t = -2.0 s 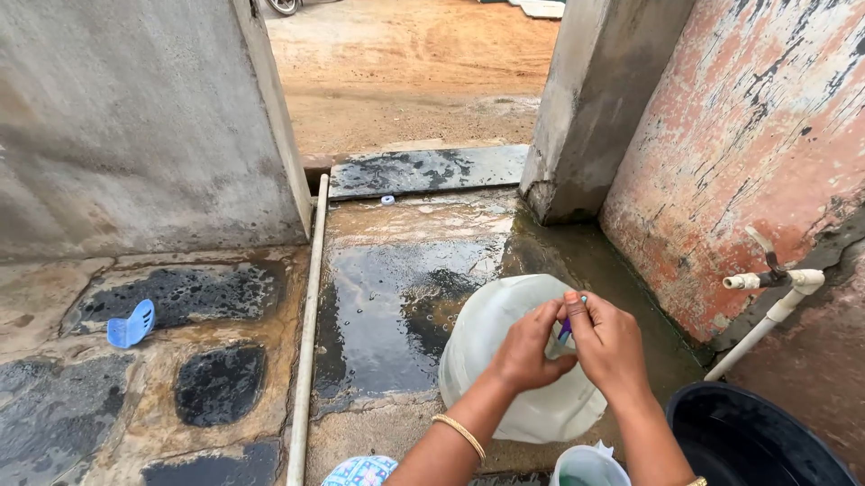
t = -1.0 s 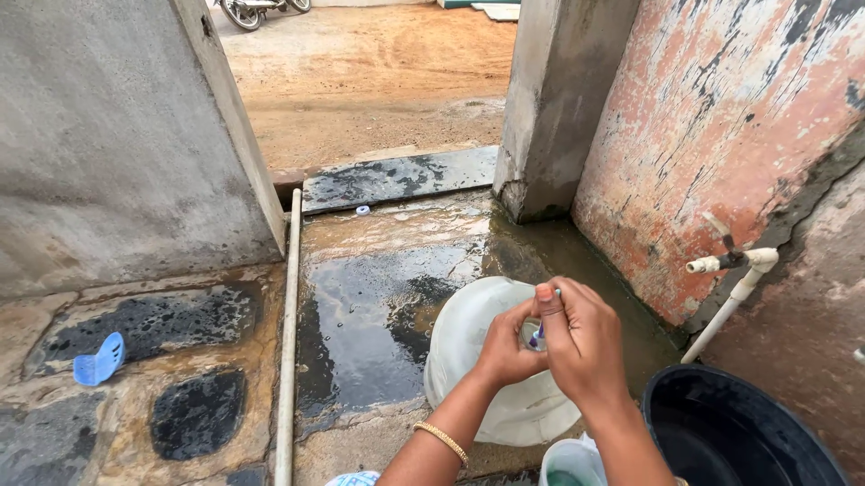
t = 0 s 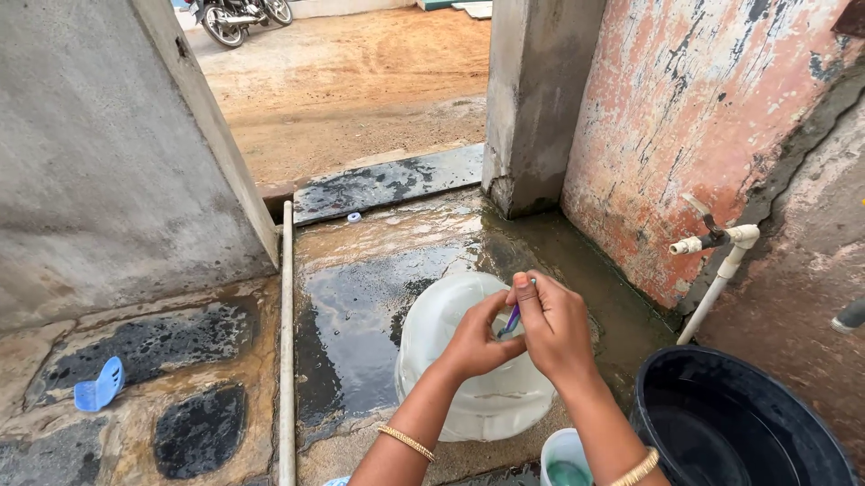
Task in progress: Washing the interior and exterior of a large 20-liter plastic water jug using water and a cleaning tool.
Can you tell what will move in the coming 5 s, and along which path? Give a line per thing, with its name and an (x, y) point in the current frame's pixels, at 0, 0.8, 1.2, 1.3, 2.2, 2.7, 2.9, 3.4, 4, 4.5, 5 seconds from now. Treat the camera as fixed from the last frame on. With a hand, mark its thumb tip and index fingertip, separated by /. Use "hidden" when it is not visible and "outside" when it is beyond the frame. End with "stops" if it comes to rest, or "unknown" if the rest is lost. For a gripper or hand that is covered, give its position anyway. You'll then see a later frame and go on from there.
purple and teal toothbrush: (516, 312) (524, 328) (515, 319) (504, 300) (517, 322) (513, 313) (504, 305) (510, 326) (514, 315) (514, 312) (501, 328)
left hand: (530, 340)/(522, 304) (535, 342)/(535, 310) (527, 338)/(526, 306) (524, 341)/(526, 312) (511, 356)/(510, 292) (528, 361)/(527, 306) (522, 363)/(517, 332) (529, 371)/(526, 329) (535, 364)/(530, 306) (535, 359)/(521, 294) (525, 355)/(513, 297)
right hand: (518, 277)/(516, 304) (525, 282)/(526, 308) (519, 276)/(521, 297) (502, 287)/(508, 304) (511, 293)/(513, 311) (513, 280)/(506, 306) (494, 301)/(499, 321) (502, 299)/(508, 317) (514, 278)/(518, 305) (511, 277)/(513, 292) (517, 279)/(499, 304)

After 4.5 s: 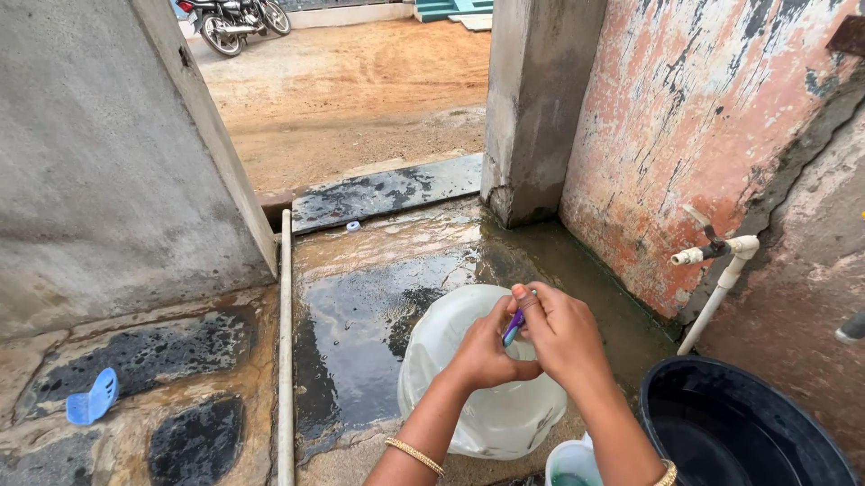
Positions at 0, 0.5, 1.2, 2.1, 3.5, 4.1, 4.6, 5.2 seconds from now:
large translucent plastic water jug: (482, 371) (471, 368) (466, 371) (464, 368) (470, 383) (467, 386) (469, 381) (458, 375)
purple and teal toothbrush: (518, 320) (505, 336) (498, 348) (500, 336) (501, 355) (485, 367) (490, 361) (500, 344)
left hand: (538, 367)/(523, 302) (528, 364)/(515, 305) (522, 370)/(507, 309) (517, 362)/(501, 316) (520, 384)/(507, 350) (514, 387)/(497, 356) (519, 388)/(494, 358) (521, 359)/(501, 305)
right hand: (516, 285)/(517, 300) (522, 288)/(503, 312) (493, 292)/(491, 323) (502, 294)/(494, 322) (515, 301)/(506, 335) (487, 309)/(482, 345) (495, 309)/(488, 344) (504, 294)/(494, 321)

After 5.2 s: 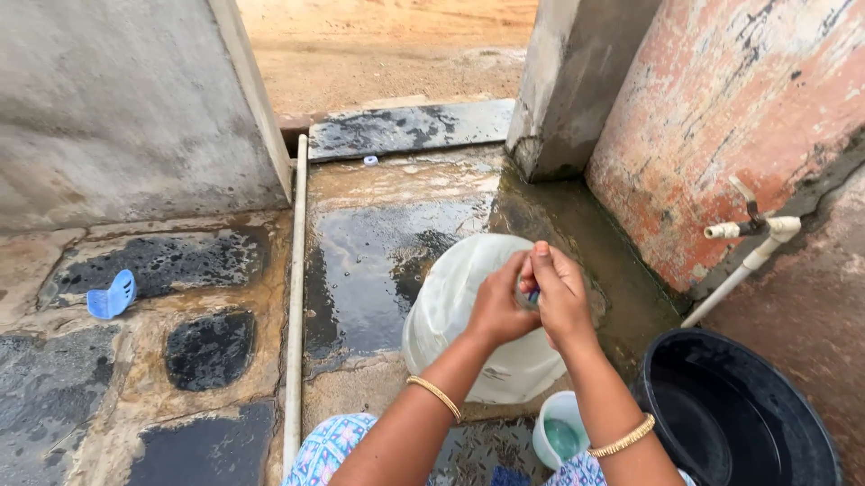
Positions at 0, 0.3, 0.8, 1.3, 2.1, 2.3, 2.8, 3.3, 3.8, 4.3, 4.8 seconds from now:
large translucent plastic water jug: (487, 320) (507, 324) (517, 329) (511, 335) (494, 324) (486, 326) (491, 317) (497, 322) (501, 320) (518, 321) (523, 320)
purple and teal toothbrush: (534, 294) (528, 300) (558, 291) (550, 304) (532, 294) (528, 297) (540, 288) (533, 297) (532, 295) (531, 297) (540, 301)
left hand: (551, 311)/(536, 258) (539, 317)/(538, 264) (558, 315)/(547, 267) (554, 352)/(542, 308) (547, 316)/(531, 269) (538, 329)/(540, 261) (554, 318)/(548, 282) (549, 319)/(540, 288) (550, 309)/(538, 270) (545, 330)/(550, 267) (563, 305)/(559, 275)
right hand: (543, 246)/(529, 272) (543, 255)/(530, 280) (587, 240)/(570, 257) (578, 249)/(558, 275) (557, 240)/(542, 265) (555, 242)/(541, 266) (583, 235)/(563, 264) (562, 243)/(548, 268) (542, 241)/(528, 272) (561, 241)/(542, 267) (563, 251)/(543, 276)

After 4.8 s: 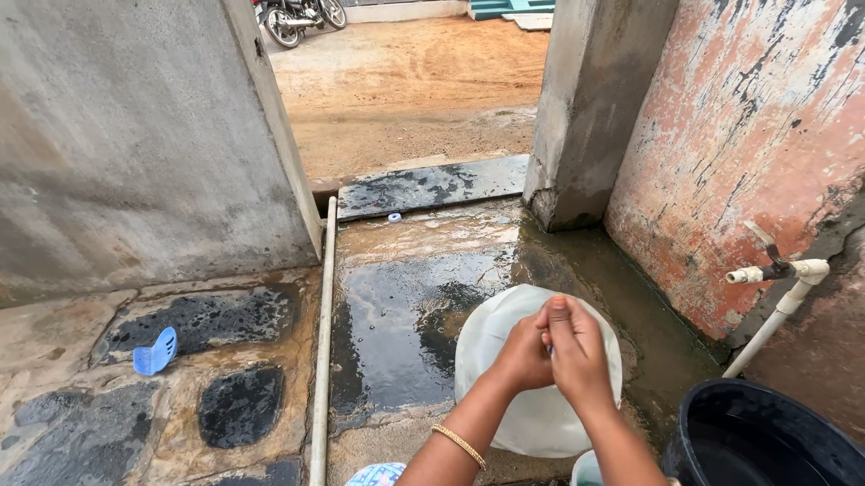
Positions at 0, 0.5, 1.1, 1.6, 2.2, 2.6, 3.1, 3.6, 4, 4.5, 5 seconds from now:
purple and teal toothbrush: (550, 351) (558, 331) (564, 331) (561, 330) (572, 331) (562, 336) (561, 303) (567, 307) (561, 331) (561, 327) (562, 334)
left hand: (576, 355)/(570, 325) (570, 353)/(562, 337) (584, 362)/(551, 312) (580, 370)/(567, 302) (589, 359)/(574, 326) (579, 346)/(568, 329) (560, 349)/(548, 318) (574, 342)/(568, 310) (574, 342)/(560, 314) (560, 338)/(548, 303) (580, 351)/(578, 305)
right hand: (568, 302)/(551, 327) (569, 302)/(552, 299) (571, 290)/(565, 301) (573, 299)/(564, 312) (583, 291)/(577, 308) (565, 296)/(562, 312) (550, 302)/(552, 316) (559, 300)/(560, 317) (560, 306)/(559, 316) (559, 303)/(557, 313) (560, 308)/(561, 320)

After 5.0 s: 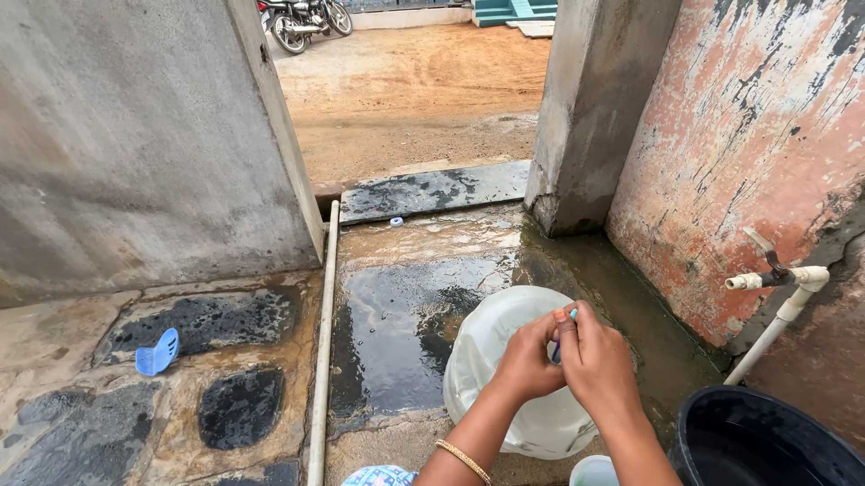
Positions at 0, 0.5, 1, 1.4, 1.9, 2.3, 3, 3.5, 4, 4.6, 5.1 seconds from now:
purple and teal toothbrush: (562, 337) (580, 342) (571, 345) (562, 319) (555, 338) (562, 344) (553, 322) (567, 316) (586, 320) (570, 340) (556, 347)
left hand: (580, 354)/(578, 308) (581, 356)/(565, 328) (583, 358)/(569, 332) (561, 352)/(546, 314) (573, 367)/(570, 324) (578, 374)/(564, 346) (577, 354)/(570, 344) (579, 374)/(575, 355) (584, 364)/(570, 339) (585, 375)/(579, 332) (572, 367)/(557, 346)
right hand: (560, 311)/(561, 323) (586, 305)/(582, 318) (581, 312)/(579, 325) (554, 316)/(554, 325) (554, 314)/(555, 327) (571, 303)/(568, 319) (543, 316)/(551, 325) (557, 312)/(561, 325) (570, 311)/(571, 326) (564, 318)/(563, 329) (555, 322)/(560, 334)

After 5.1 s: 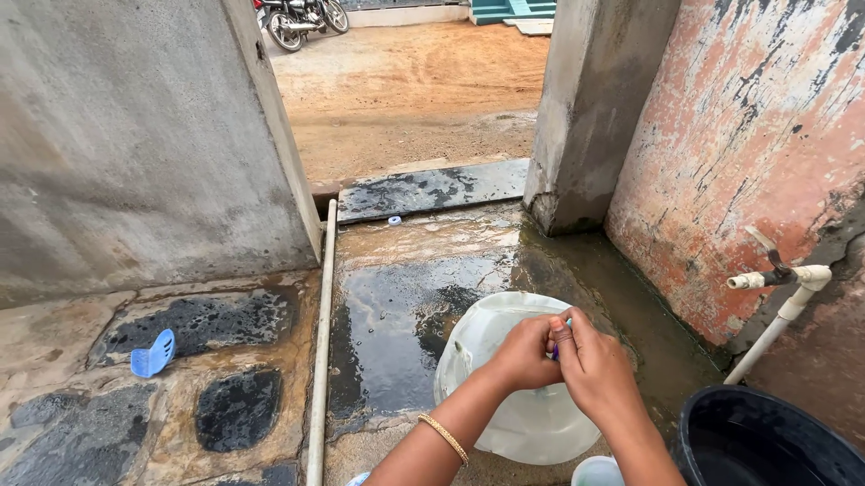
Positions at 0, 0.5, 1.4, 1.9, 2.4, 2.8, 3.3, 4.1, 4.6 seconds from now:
left hand: (574, 364)/(559, 343) (578, 367)/(566, 345) (568, 372)/(565, 348) (565, 367)/(565, 345) (564, 374)/(556, 327) (572, 391)/(575, 324) (572, 384)/(573, 352) (565, 379)/(568, 318) (573, 363)/(572, 330)
right hand: (557, 319)/(562, 331) (566, 312)/(566, 331) (581, 312)/(575, 332) (538, 330)/(545, 337) (551, 325)/(558, 342) (548, 329)/(552, 339) (562, 328)/(561, 345) (547, 325)/(548, 338) (565, 324)/(559, 336)

